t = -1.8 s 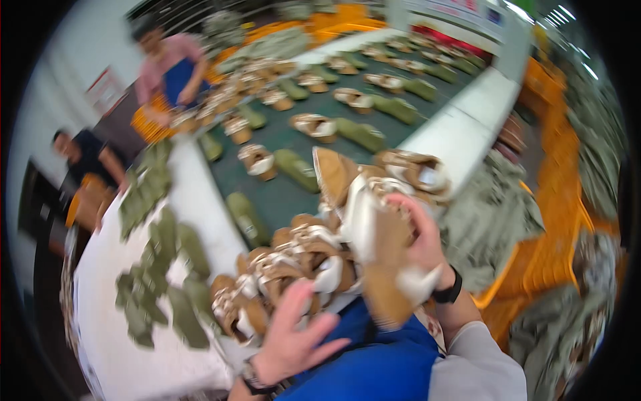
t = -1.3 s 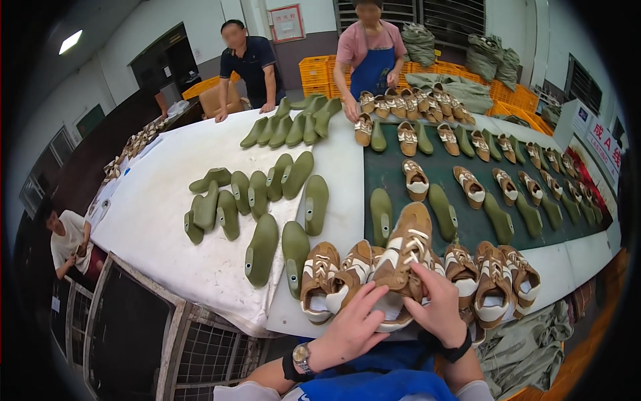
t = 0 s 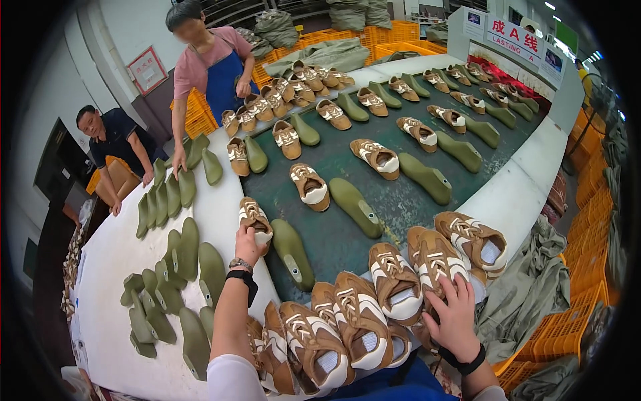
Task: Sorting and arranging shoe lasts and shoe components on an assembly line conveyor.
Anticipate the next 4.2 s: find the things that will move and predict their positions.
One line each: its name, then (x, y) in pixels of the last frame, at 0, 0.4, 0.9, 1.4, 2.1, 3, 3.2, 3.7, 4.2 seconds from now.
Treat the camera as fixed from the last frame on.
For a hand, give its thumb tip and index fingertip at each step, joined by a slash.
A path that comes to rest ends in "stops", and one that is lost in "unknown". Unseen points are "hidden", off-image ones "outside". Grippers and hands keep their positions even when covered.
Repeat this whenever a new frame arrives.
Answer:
brown and white sneaker upper: (254, 221) (254, 224) (244, 238) stops
green shoe last: (211, 273) (211, 273) (211, 273) (211, 273) (211, 273) (232, 238) (234, 239) (248, 256) (250, 268)
green shoe last: (208, 323) (208, 323) (208, 323) (219, 343) (220, 318) (227, 293) stops
green shoe last: (194, 343) (194, 343) (198, 343) (190, 340) (196, 306) (205, 281) stops
left hand: (264, 247)/(256, 231) (252, 245)/(244, 226) (202, 352)/(185, 337) (229, 357)/(208, 349) (220, 322)/(209, 323) (251, 257)/(236, 237) (253, 236)/(238, 226) (259, 274)/(257, 263) (255, 378)/(255, 345)
right hand: (428, 317)/(432, 296) (427, 317)/(429, 296) (431, 307)/(433, 288) (431, 303)/(433, 284) unknown

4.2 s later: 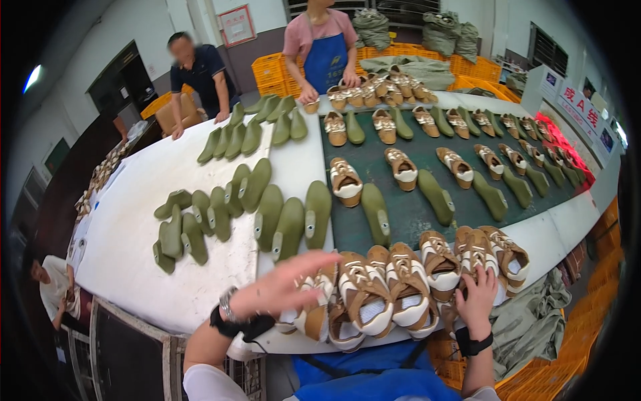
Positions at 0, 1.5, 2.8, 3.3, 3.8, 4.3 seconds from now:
brown and white sneaker upper: (365, 293) (365, 293) (363, 292) (379, 279) (378, 260) (371, 276)
left hand: (325, 294)/(338, 261) outside (330, 337)/(317, 301) (345, 343)/(337, 333) (376, 334)/(385, 315) (363, 339)/(364, 330)
right hand: (460, 293)/(467, 277) (464, 293)/(471, 277) (373, 330)/(380, 306) (388, 310)/(393, 297) (411, 322)/(413, 308) (465, 304)/(466, 297)

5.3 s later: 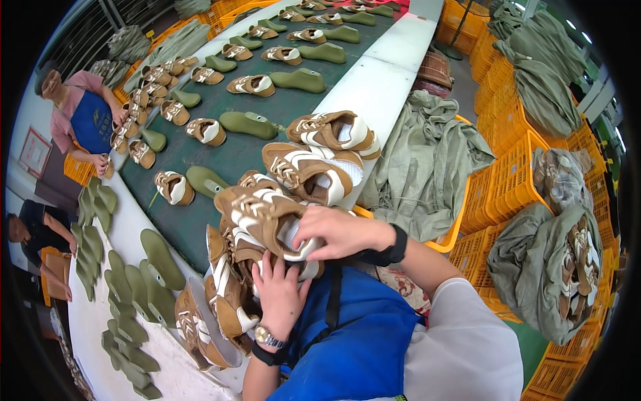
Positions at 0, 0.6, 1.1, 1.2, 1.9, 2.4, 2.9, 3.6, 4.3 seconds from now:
green shoe last: (161, 259) (161, 259) (161, 259) (161, 259) (155, 258) (177, 223) (166, 224) stops
green shoe last: (157, 292) (157, 292) (157, 292) (157, 292) (157, 292) (157, 292) (159, 290) (162, 287) (159, 269)
green shoe last: (139, 292) (139, 292) (139, 292) (139, 292) (139, 292) (139, 292) (132, 279) (137, 284) (135, 271)
brown and white sneaker upper: (311, 171) (302, 169) (301, 180) (309, 177) (309, 182) stops
left hand: (304, 282)/(294, 268) (268, 306)/(255, 292) (201, 347)/(189, 340) (192, 353)/(180, 348) (171, 266)/(154, 252) (186, 231)/(174, 225) (158, 273)/(144, 267) (165, 297)/(153, 292) (152, 273)/(149, 284)
right hand: (313, 259)/(301, 248) (320, 184)/(321, 166) (337, 171)/(339, 168) (353, 156)/(351, 155) (362, 212)/(367, 211) (359, 216)/(368, 215) (363, 210)/(368, 211) stops

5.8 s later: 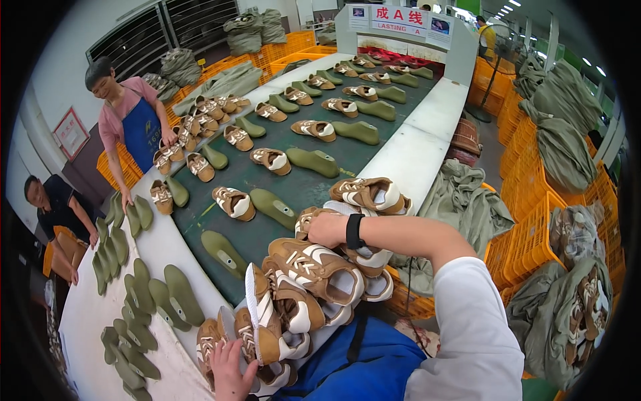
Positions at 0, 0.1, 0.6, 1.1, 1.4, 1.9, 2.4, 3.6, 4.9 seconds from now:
brown and white sneaker upper: (312, 225) (311, 224) (316, 178) (237, 307) (231, 310) (234, 301) (174, 284) (204, 227) (204, 227)
left hand: (254, 363)/(238, 342) (258, 367)/(241, 345) (268, 362)/(250, 341) (257, 346)/(214, 317) (245, 345)/(214, 326) (267, 353)/(236, 335) (192, 321)/(173, 309) (167, 318)/(157, 305) outside
right hand: (322, 242)/(316, 240) (320, 241)/(313, 237) (352, 184)/(337, 167) (292, 342)/(283, 342) (264, 326)/(245, 310) (255, 314)/(243, 295) (338, 252)/(334, 234) (418, 275)/(420, 278) (414, 275)/(416, 276)

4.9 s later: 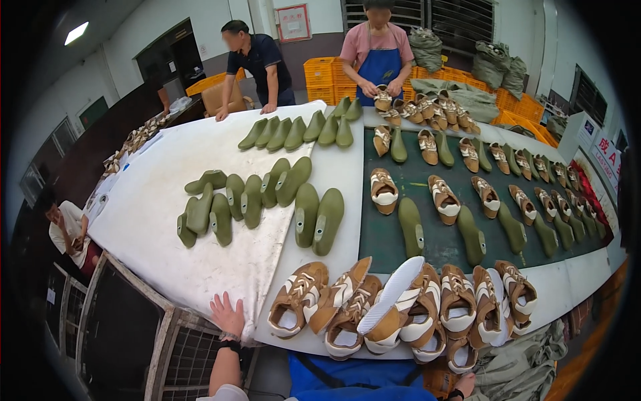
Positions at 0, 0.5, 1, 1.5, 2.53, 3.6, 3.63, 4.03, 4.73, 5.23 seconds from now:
brown and white sneaker upper: (392, 298) (392, 298) (392, 298) (392, 298) (392, 298) (408, 296) (408, 297) (402, 295) (393, 293) (376, 297)
brown and white sneaker upper: (422, 306) (422, 306) (422, 306) (422, 306) (422, 306) (422, 306) (422, 306) (426, 299) (403, 305) (416, 309)
brown and white sneaker upper: (340, 294) (340, 294) (340, 294) (340, 294) (331, 283) (331, 284) (331, 284) (331, 284) (331, 284) hidden
right hand: (468, 378)/(466, 379) (467, 372)/(467, 375) (475, 374)/(471, 378) (474, 375)/(469, 379) (473, 376)/(467, 381) (439, 389)/(442, 382) (428, 393)/(429, 384) (408, 342)/(414, 317) (395, 348)/(409, 330) (404, 357)/(422, 341)

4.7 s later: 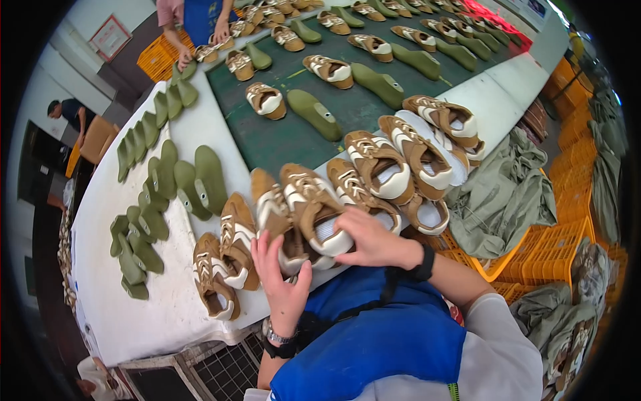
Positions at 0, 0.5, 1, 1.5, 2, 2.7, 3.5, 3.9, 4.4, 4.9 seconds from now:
brown and white sneaker upper: (274, 216) (263, 231) (279, 218) (288, 218) (288, 218) (288, 218) (288, 218) (288, 218) (288, 218) hidden
brown and white sneaker upper: (316, 211) (329, 208) (339, 208) (325, 219) (328, 219) (333, 220) (342, 226) hidden hidden hidden
brown and white sneaker upper: (378, 164) (378, 164) (378, 164) (377, 163) (365, 181) (366, 188) (391, 179) (405, 174) (405, 174) hidden
brown and white sneaker upper: (416, 154) (416, 154) (416, 154) (416, 154) (416, 154) (416, 154) (356, 163) (330, 209) (329, 203) hidden
brown and white sneaker upper: (425, 212) (425, 212) (425, 212) (425, 212) (425, 212) (425, 212) (425, 212) (425, 212) (424, 142) (440, 115)
left hand: (303, 264)/(278, 238) (323, 273)/(316, 257) (324, 264)/(321, 249) (336, 270)/(330, 247) (337, 269)/(330, 250) (338, 277)/(328, 244) (351, 252)/(350, 228) (352, 249)/(339, 217) (355, 251)/(341, 218) (423, 111)/(398, 123)
right hand: (340, 258)/(339, 232) (355, 262)/(360, 236) (361, 267)/(363, 242) (384, 205)/(378, 180) (389, 208)/(390, 193) (389, 226)/(381, 204) (392, 218)/(398, 186) (387, 220)/(380, 201) (455, 150)/(453, 143) (453, 113)/(441, 114)

